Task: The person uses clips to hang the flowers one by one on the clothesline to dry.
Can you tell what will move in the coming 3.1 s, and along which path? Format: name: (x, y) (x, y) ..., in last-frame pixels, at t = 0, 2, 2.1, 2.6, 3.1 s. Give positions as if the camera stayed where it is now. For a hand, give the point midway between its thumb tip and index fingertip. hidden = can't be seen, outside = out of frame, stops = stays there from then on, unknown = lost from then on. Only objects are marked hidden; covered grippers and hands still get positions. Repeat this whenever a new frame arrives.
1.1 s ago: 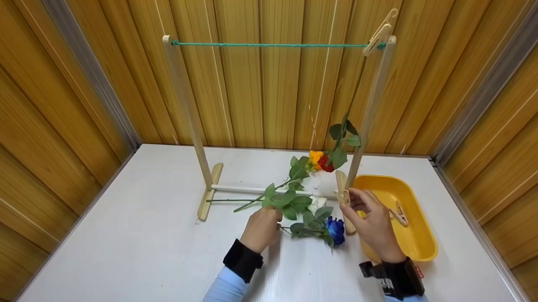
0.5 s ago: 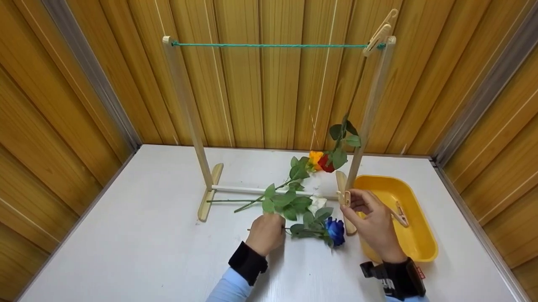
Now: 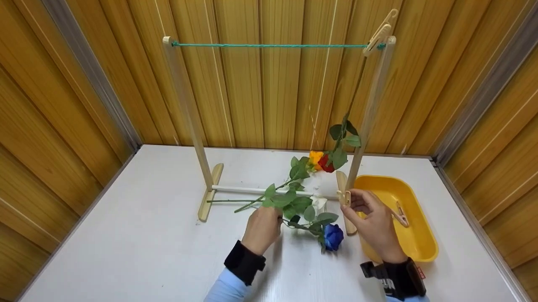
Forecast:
blue rose: (311, 228) hidden (288, 212) (295, 190) (301, 171)
beige clip with hook: (345, 199) (345, 199) (343, 195) (341, 160) (341, 123)
right hand: (348, 204) (348, 199) (346, 195) (344, 161) (344, 124)

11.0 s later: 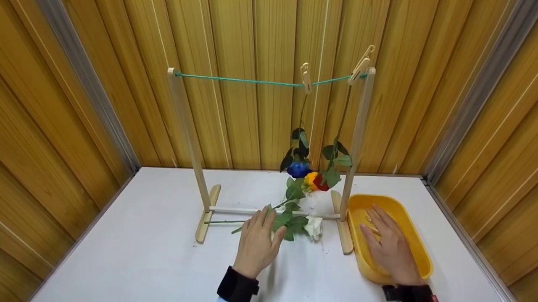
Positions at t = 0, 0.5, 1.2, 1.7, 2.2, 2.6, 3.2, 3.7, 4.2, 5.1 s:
beige clip with hook: (374, 229) (374, 229) (374, 229) (370, 224) (368, 224) (367, 225) (362, 209) (344, 210) (332, 218) (320, 223)
left hand: (283, 221) (304, 228) (342, 239) (349, 246) (351, 249) (345, 245) (338, 237) (329, 227) (324, 221) (324, 230)
right hand: (369, 219) (381, 219) (385, 221) (377, 229) (375, 231) (374, 232) (368, 222) (350, 217) (336, 221) (323, 229)

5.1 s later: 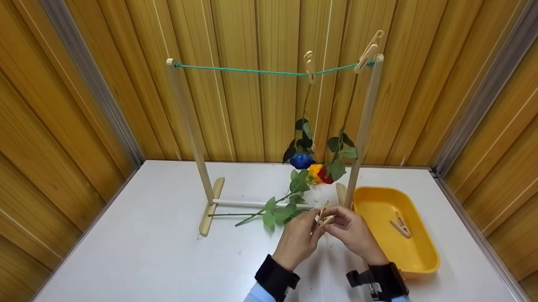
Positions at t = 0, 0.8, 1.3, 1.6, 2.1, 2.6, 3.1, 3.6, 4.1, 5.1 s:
white rose: (277, 216) (277, 216) (277, 216) (277, 216) (277, 216) (277, 216) (277, 216) (279, 212) (285, 218) (289, 245)
beige clip with hook: (324, 217) (321, 218) (326, 214) (330, 213) (340, 211) stops
left hand: (328, 224) (328, 225) (329, 228) (316, 224) (275, 215) (256, 217) (254, 215) (256, 213) (266, 219) (266, 245)
right hand: (328, 222) (328, 218) (329, 219) (331, 216) (340, 213) stops

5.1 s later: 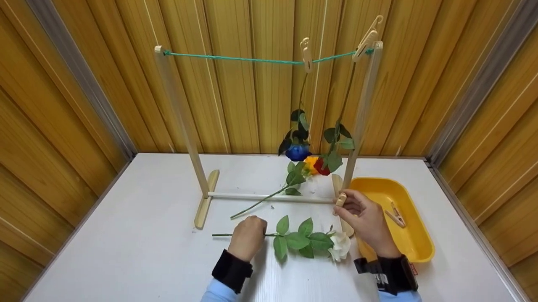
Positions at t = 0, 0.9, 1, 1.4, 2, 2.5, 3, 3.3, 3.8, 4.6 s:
white rose: (286, 237) (285, 239) (285, 239) (285, 239) (283, 229) (278, 222) (272, 213) (269, 211) (262, 203) hidden
beige clip with hook: (340, 200) (338, 201) (338, 201) (338, 201) (338, 201) (337, 202) (335, 201) (334, 198) (329, 180) hidden
right hand: (341, 204) (339, 205) (339, 205) (339, 205) (338, 205) (337, 205) (335, 205) (334, 202) (330, 183) unknown

